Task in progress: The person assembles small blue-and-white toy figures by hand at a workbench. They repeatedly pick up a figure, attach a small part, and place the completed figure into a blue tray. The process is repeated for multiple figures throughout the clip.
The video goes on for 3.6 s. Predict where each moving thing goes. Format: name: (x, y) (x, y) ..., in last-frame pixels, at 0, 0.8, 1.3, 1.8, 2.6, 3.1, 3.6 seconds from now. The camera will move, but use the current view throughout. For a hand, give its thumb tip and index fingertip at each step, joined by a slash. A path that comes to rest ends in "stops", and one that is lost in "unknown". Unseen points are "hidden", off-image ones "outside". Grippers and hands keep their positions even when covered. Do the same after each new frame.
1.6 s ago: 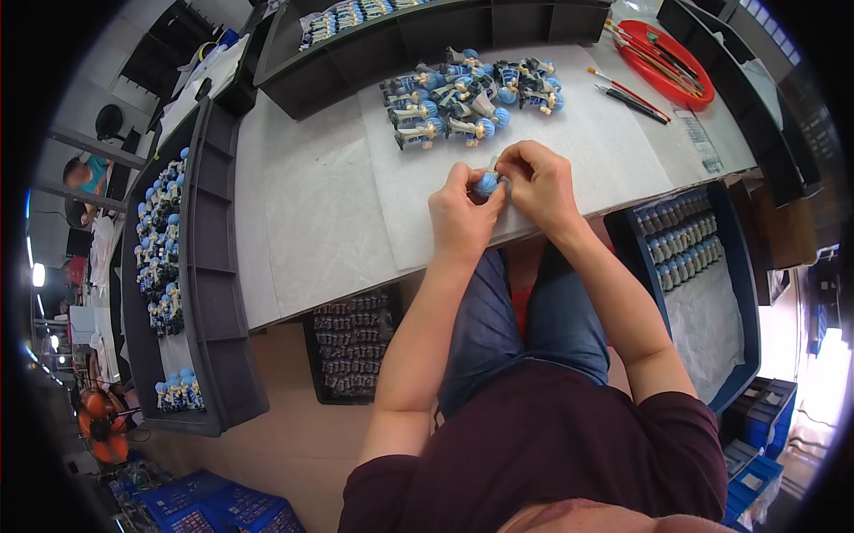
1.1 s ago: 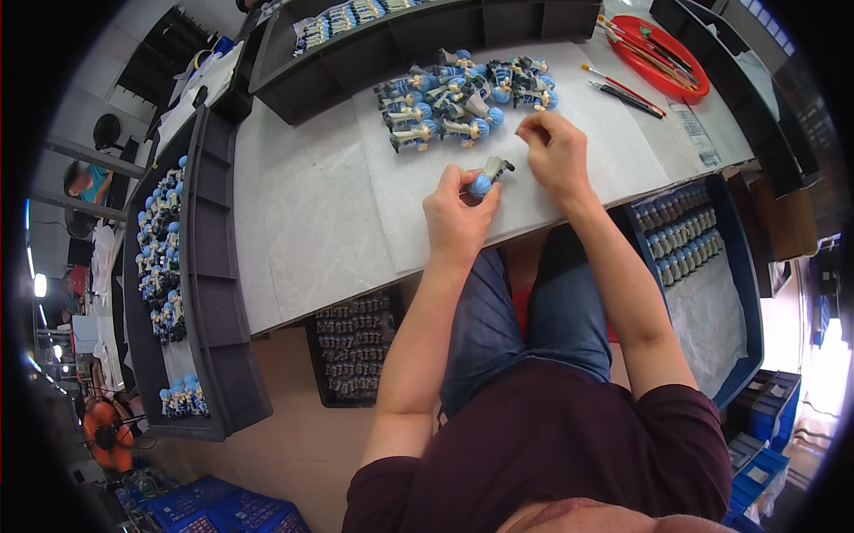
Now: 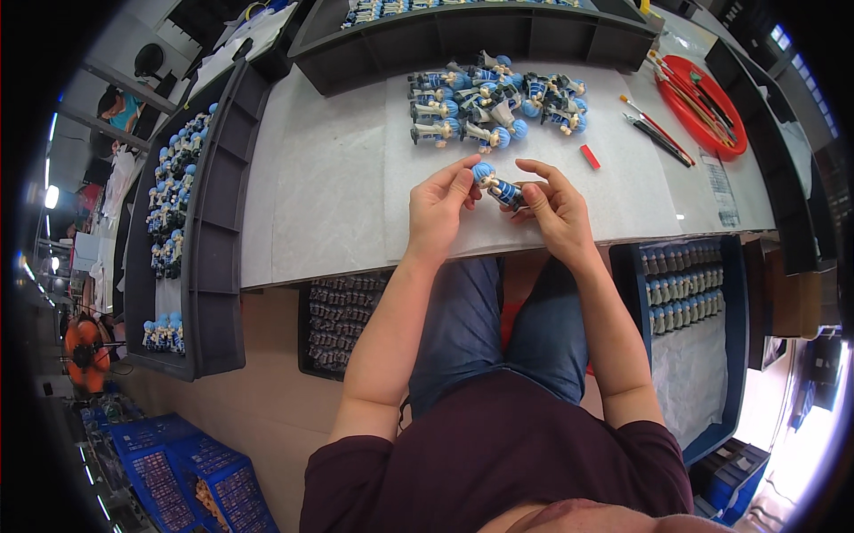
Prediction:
left hand: (468, 171)/(479, 160) (480, 186)/(474, 151) (479, 178)/(481, 157) (474, 173)/(480, 152) (482, 176)/(489, 158) (489, 188)/(492, 166) (488, 189)/(498, 170)
right hand: (523, 186)/(517, 164) (508, 209)/(523, 158) (511, 205)/(519, 164) (532, 180)/(523, 162) (528, 179)/(512, 181) (532, 175)/(526, 183) (582, 168)/(594, 147)

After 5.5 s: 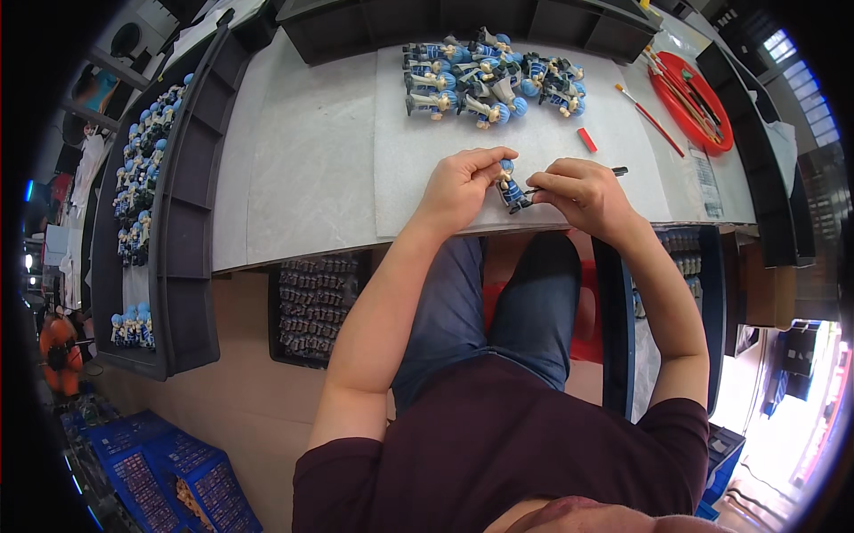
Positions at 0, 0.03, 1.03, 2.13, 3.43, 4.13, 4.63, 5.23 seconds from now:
black craft knife: (576, 181) (576, 181) (577, 186) (576, 191) (575, 192) (575, 195) (551, 175) (621, 117)
right hand: (538, 199)/(536, 184) (538, 199)/(535, 184) (537, 200)/(534, 183) (537, 200)/(534, 185) (537, 199)/(538, 187) (537, 201)/(538, 189) (530, 187)/(533, 169) (607, 110)/(609, 92)

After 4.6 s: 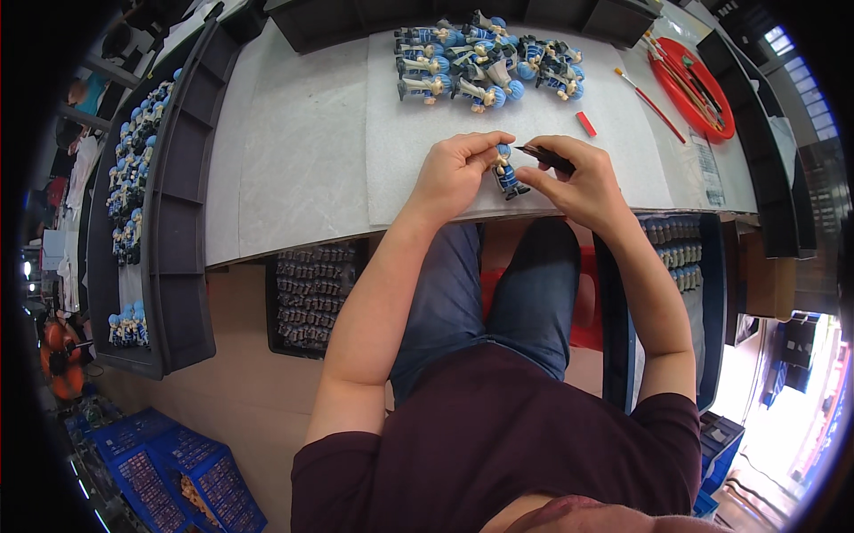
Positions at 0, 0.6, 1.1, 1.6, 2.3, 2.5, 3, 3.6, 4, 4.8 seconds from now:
blue-haired toy figure with grey cape: (507, 173) (512, 168) (513, 161) (516, 164) (517, 164) (515, 164) (515, 164) (515, 165) (519, 166) (710, 265)
small red sanding block: (586, 124) (586, 124) (616, 131) (563, 151) (550, 155) (544, 154) (539, 156) (535, 147) (605, 112) (589, 113)
black craft knife: (551, 159) (622, 102) (627, 115) stops
left hand: (493, 152)/(511, 140) (493, 153)/(501, 138) (499, 164)/(502, 140) (504, 174)/(512, 146) (504, 175)/(515, 148) (503, 176)/(515, 147) (504, 176)/(517, 147) (504, 175)/(514, 149) (501, 178)/(512, 150) (449, 127)/(451, 164)
right hand: (529, 171)/(533, 152) (608, 94)/(611, 75) (627, 129)/(606, 104) (562, 155)/(563, 126) (549, 159)/(561, 137) (542, 160)/(559, 138) (540, 160)/(556, 141) (541, 152)/(554, 133) (608, 119)/(612, 103) (699, 278)/(706, 273)

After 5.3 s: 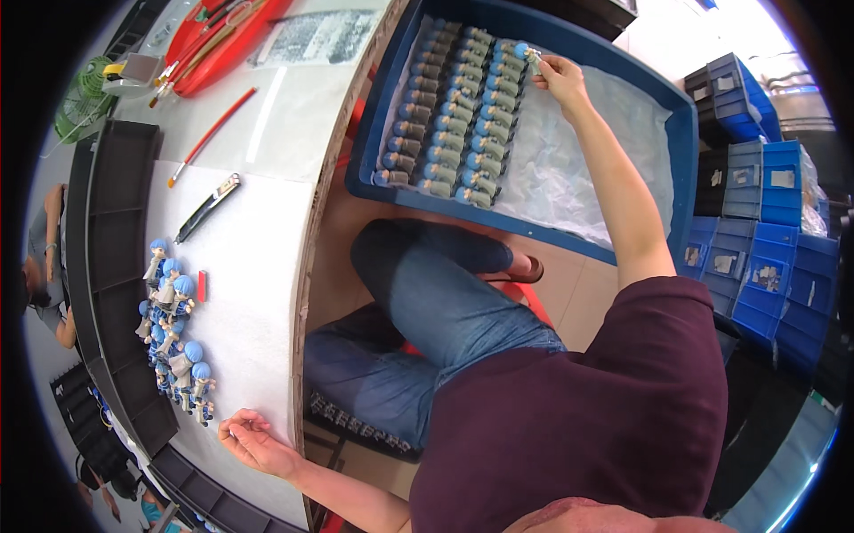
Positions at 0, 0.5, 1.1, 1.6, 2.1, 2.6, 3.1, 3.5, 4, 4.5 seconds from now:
blue-haired toy figure with grey cape: (530, 56) (500, 195) (492, 150) (497, 101) (510, 57) (512, 40) stops
blue-haired toy figure with grey cape: (508, 48) (508, 48) (508, 48) (508, 48) (508, 48) (508, 48) (508, 48) (512, 60) (469, 77) (263, 381)
left hand: (229, 427)/(232, 417) (230, 429)/(232, 415) (234, 427)/(236, 414) (234, 426)/(238, 415) (235, 424)/(239, 413) (235, 425)/(241, 414) (236, 426)/(242, 414) (236, 425)/(243, 415) (245, 429)/(238, 424) (276, 380)/(256, 363)
right hand: (539, 63)/(539, 60) (516, 193)/(504, 182) (513, 154)/(504, 144) (510, 105)/(504, 95) (521, 58)/(518, 53) (520, 39)/(527, 38) (525, 60)/(529, 53) (521, 66)/(523, 56) (493, 85)/(495, 63) (271, 355)/(242, 345)

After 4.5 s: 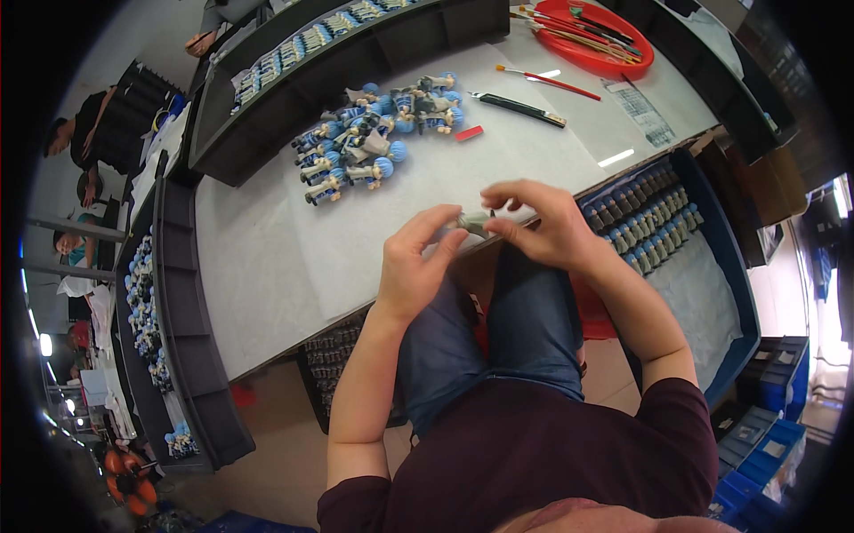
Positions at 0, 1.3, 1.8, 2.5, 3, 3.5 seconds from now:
small red sanding block: (468, 133) (454, 202) (440, 208) (438, 209) (443, 205) (454, 189)
blue-haired toy figure with grey cape: (474, 223) (436, 215) (433, 215) (434, 214) (438, 212) (446, 212)
left hand: (461, 236)/(455, 212) (437, 226)/(428, 199) stops
right hand: (495, 218)/(492, 189) (457, 201)/(446, 181) (448, 200)/(444, 186) (446, 195)/(450, 184) (456, 187)/(459, 178) (456, 186)/(475, 176)

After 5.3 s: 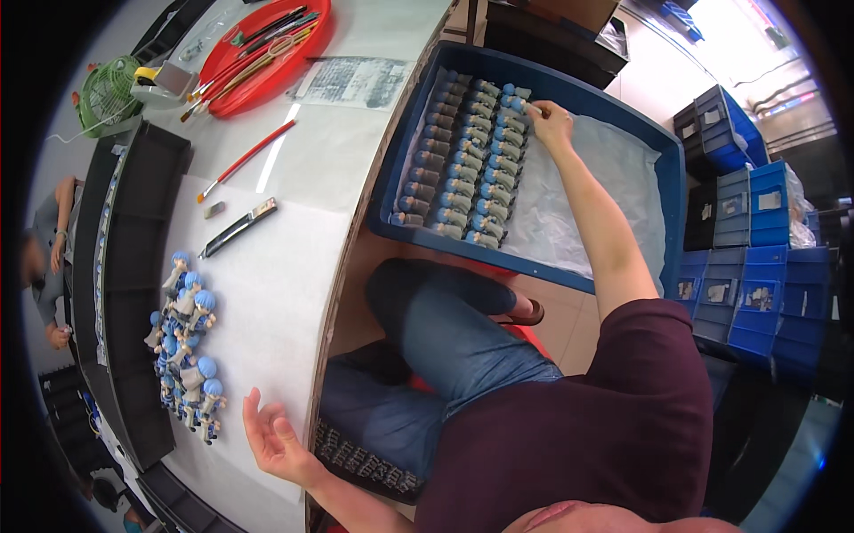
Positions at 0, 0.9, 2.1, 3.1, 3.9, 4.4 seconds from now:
left hand: (277, 415)/(246, 398) (279, 402)/(256, 388) (265, 463)/(247, 458) (262, 469)/(243, 459) (236, 454)/(192, 424) (169, 476)/(176, 428)
right hand: (525, 105)/(532, 99) (568, 123)/(567, 118) (237, 378)/(242, 359) (267, 350)/(255, 340) (228, 376)/(201, 257) (124, 360)/(143, 311)

